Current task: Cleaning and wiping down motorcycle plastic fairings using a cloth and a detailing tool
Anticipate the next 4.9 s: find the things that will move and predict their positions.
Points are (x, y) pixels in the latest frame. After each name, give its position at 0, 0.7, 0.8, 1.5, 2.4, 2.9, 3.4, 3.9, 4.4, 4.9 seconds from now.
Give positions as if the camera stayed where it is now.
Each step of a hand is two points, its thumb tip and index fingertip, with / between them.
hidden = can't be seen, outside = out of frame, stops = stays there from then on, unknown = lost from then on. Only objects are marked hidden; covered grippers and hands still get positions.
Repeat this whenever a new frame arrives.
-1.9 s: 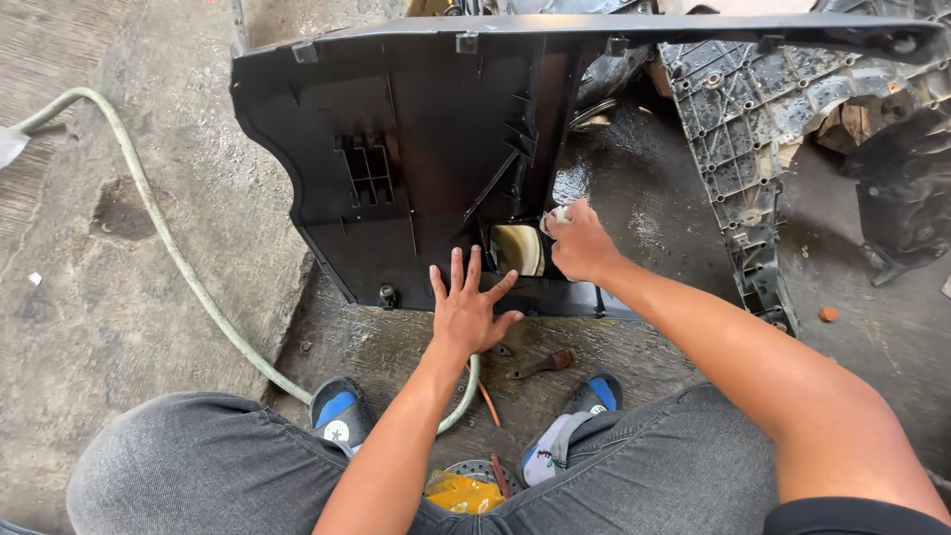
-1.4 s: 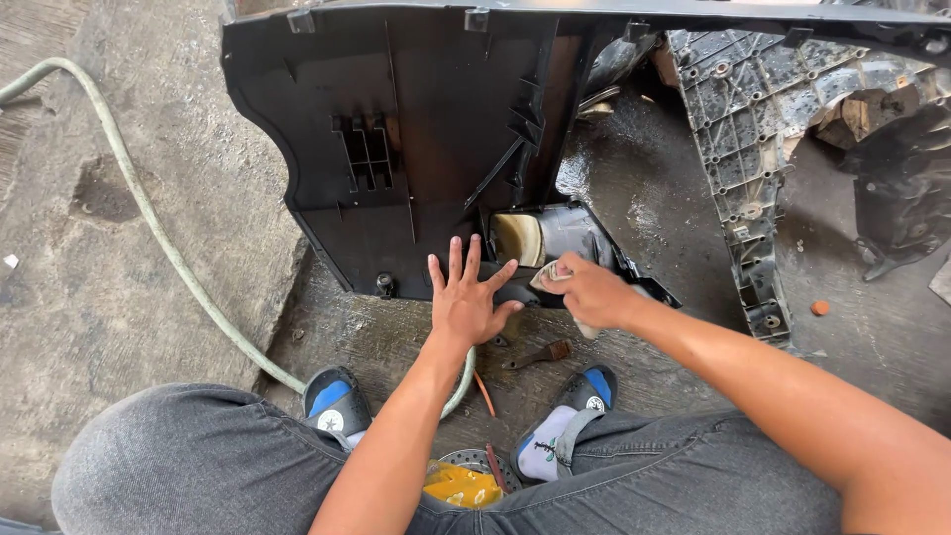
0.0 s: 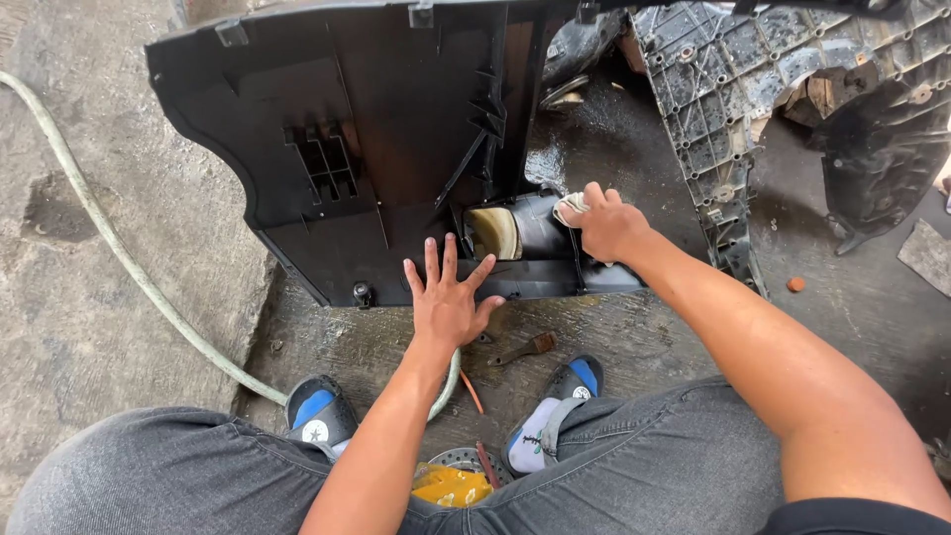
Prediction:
off-white cloth: (569, 208) (573, 204) (564, 212) (559, 233) (592, 231) (569, 209) (613, 277) (603, 264) (601, 223) (603, 271)
left hand: (502, 294)/(490, 255) (503, 295)/(490, 256) (503, 295)/(490, 256) (504, 295)/(491, 255) (505, 296)/(493, 257) (506, 296)/(493, 255) (506, 295)/(492, 256) (507, 294)/(494, 255) (467, 307)/(496, 267) (426, 310)/(480, 287)
right hand: (590, 230)/(565, 211) (584, 224)/(578, 214) (571, 231)/(557, 208) (569, 259)/(549, 236) (610, 249)/(589, 261) (581, 236)/(571, 215) (580, 261)/(588, 261) (585, 250)/(583, 258) (594, 207)/(580, 193) (580, 274)/(578, 266)

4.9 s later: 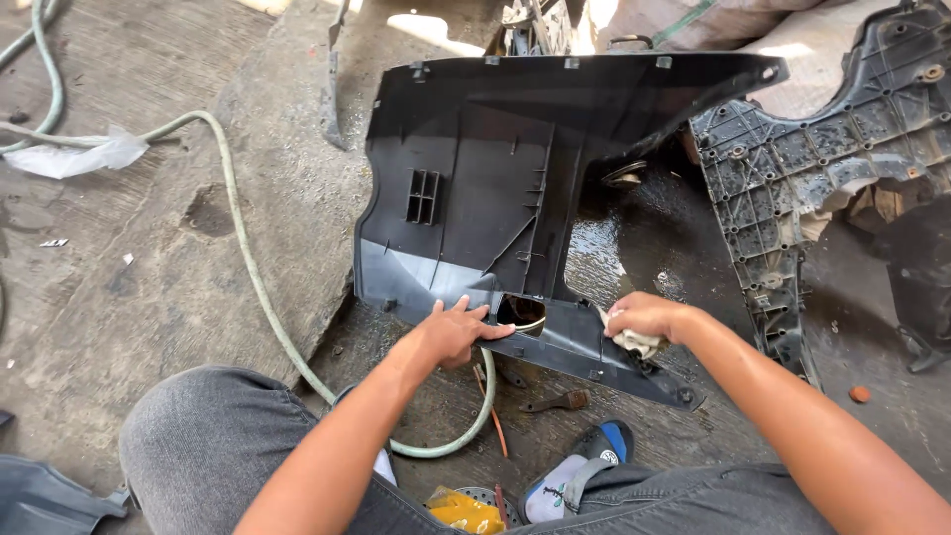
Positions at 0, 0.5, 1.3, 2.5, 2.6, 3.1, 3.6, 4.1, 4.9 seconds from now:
black plastic motorcycle fairing: (498, 201) (510, 228) (500, 224) stops
off-white cloth: (632, 337) (600, 387) (575, 251) (500, 303) (488, 314) (514, 326) (533, 304) (552, 282) (567, 274)
left hand: (459, 339)/(511, 329) (429, 327)/(470, 316) (448, 305)/(505, 254) (445, 305)/(501, 259) (444, 304)/(500, 260) (446, 305)/(502, 260) (454, 287)/(500, 258) stops
right hand: (609, 336)/(609, 329) (573, 388)/(575, 388) (581, 240)/(587, 225) (509, 287)/(527, 273) (494, 299)/(514, 285) (502, 310)/(498, 303) (557, 268)/(561, 253) (556, 269)/(540, 264) (564, 262)/(552, 254)

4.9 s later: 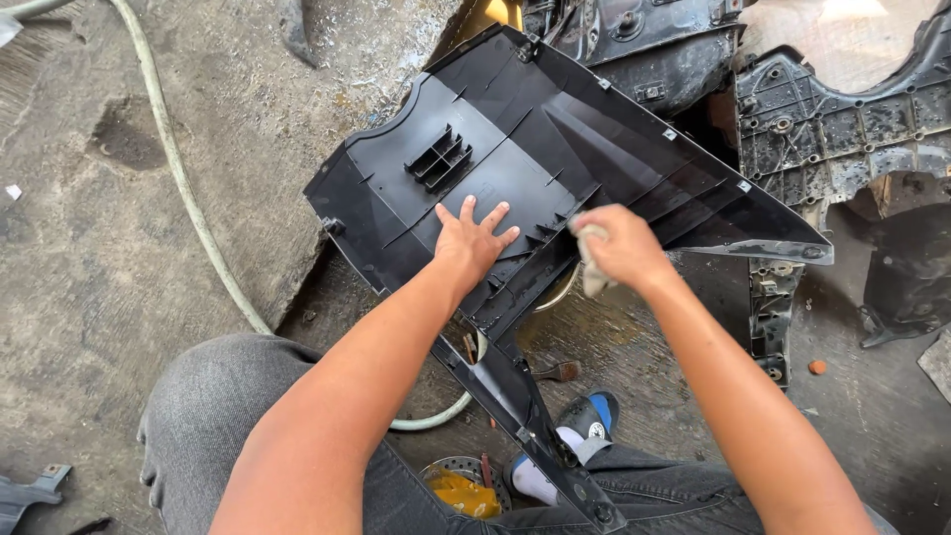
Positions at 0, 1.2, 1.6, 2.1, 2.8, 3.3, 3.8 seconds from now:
off-white cloth: (593, 259) (578, 222) (594, 213) (579, 221) (499, 296) (492, 307) (491, 302)
right hand: (591, 245)/(576, 232) (554, 247)/(590, 199) (589, 267)/(562, 245) (558, 254)/(569, 223) (499, 325)/(493, 314) (507, 333)/(489, 320) (500, 328)/(482, 314)

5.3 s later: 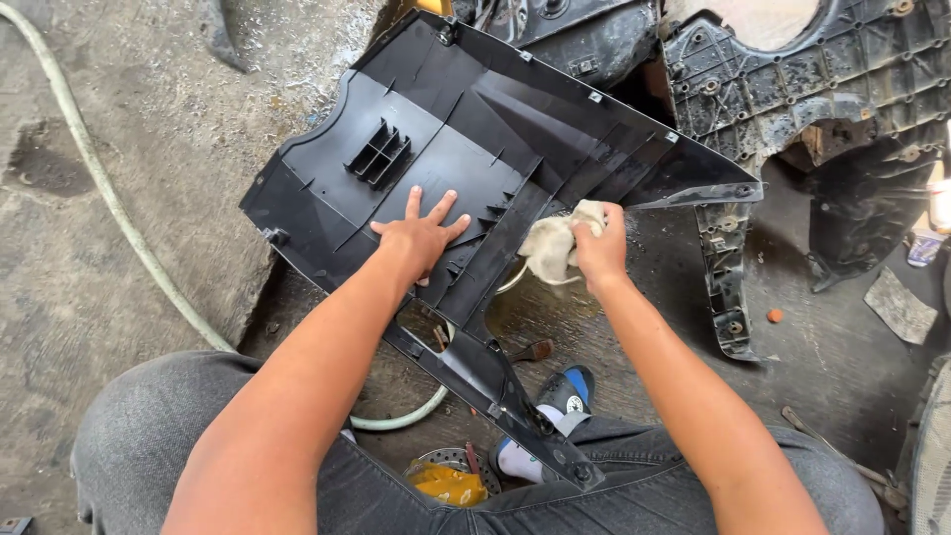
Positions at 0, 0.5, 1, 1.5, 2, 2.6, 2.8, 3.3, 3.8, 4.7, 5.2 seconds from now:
black plastic motorcycle fairing: (455, 178) (459, 180) (459, 176) (466, 173) (464, 174) (461, 175) (461, 174) (458, 175) (455, 171) (495, 188) (491, 194)
off-white cloth: (556, 245) (533, 258) (533, 290) (494, 324) (487, 336) (506, 341) (476, 329) (469, 348) (513, 389) (705, 171) (679, 177)
left hand: (415, 283)/(467, 218) (415, 285)/(465, 220) (411, 282)/(463, 218) (421, 255)/(467, 215) (416, 272)/(465, 215) (412, 281)/(465, 219) (413, 278)/(464, 218) (409, 276)/(462, 219) (413, 276)/(462, 210) (440, 214)/(413, 181) (476, 375)/(447, 338)
right hand: (577, 223)/(592, 206) (532, 241)/(556, 203) (515, 287)/(525, 243) (506, 357)/(492, 319) (504, 355)/(473, 330) (532, 346)/(498, 335) (510, 345)/(465, 311) (507, 357)/(455, 347) (563, 401)/(513, 411) (715, 160)/(706, 129) (691, 163)/(674, 140)

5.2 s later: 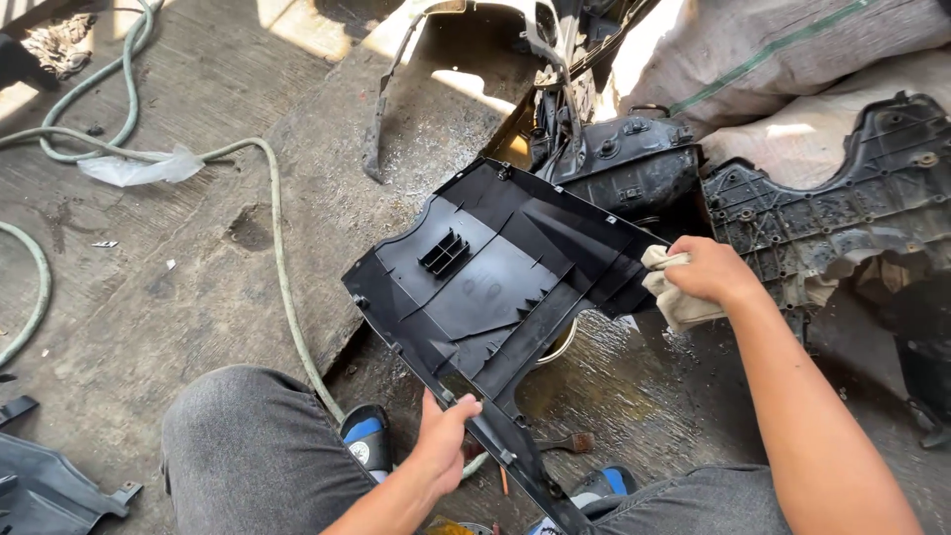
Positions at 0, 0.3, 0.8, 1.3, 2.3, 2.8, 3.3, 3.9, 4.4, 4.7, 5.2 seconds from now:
black plastic motorcycle fairing: (513, 275) (516, 248) (516, 207) (492, 221) (490, 237) stops
off-white cloth: (675, 290) (684, 320) (555, 369) (511, 305) (499, 358) (511, 356) (523, 355) (507, 368) (563, 385) (525, 344) (545, 349)
left hand: (472, 411)/(458, 380) (435, 312)/(403, 278) (472, 180)/(470, 116) (505, 200)/(502, 136) (509, 217)/(502, 140) (512, 218)/(506, 139) (516, 217)/(507, 137) (515, 227)/(521, 141) stops
right hand: (681, 278)/(672, 262) (680, 303)/(671, 290) (574, 372)/(557, 357) (528, 315)/(510, 282) (489, 323)/(480, 310) (489, 336)/(488, 329) (535, 362)/(535, 368) (501, 330)/(506, 317) (551, 359)/(535, 363) (529, 328)/(516, 319) (555, 339)/(535, 339)

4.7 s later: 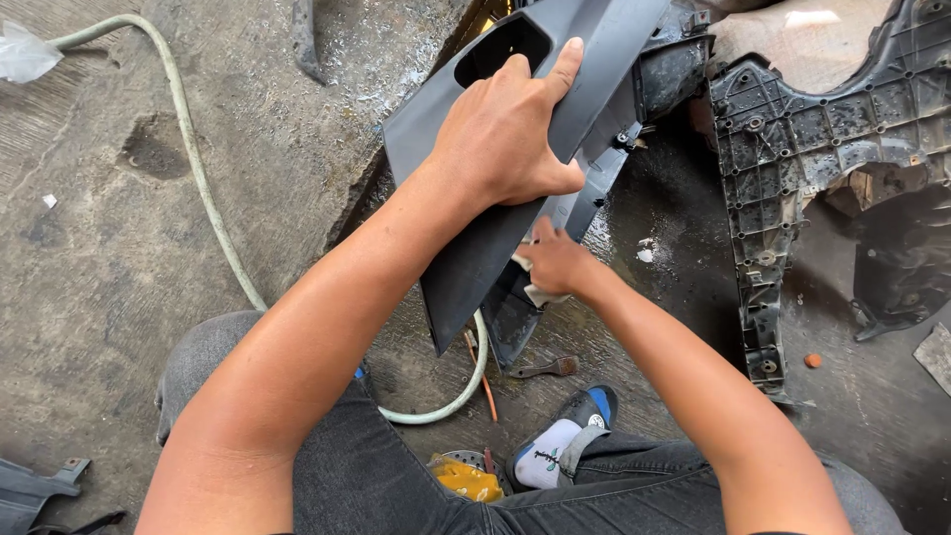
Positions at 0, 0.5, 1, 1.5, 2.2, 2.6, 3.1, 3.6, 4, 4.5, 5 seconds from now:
black plastic motorcycle fairing: (535, 186) (533, 190) (530, 189) (532, 192) (522, 181) stops
off-white cloth: (536, 285) (563, 291) (573, 307) (553, 309) (520, 313) (502, 315) (546, 367) (506, 337) (517, 304) (526, 331) (517, 308)
right hand: (541, 268)/(522, 257) (575, 281)/(548, 279) (586, 307)/(560, 300) (549, 291)/(535, 280) (505, 297)/(496, 272) (520, 333)/(505, 322) (521, 345)/(516, 352) (529, 360)/(516, 356) (527, 332)/(524, 303) (531, 363)/(521, 320) (526, 335)/(520, 306)

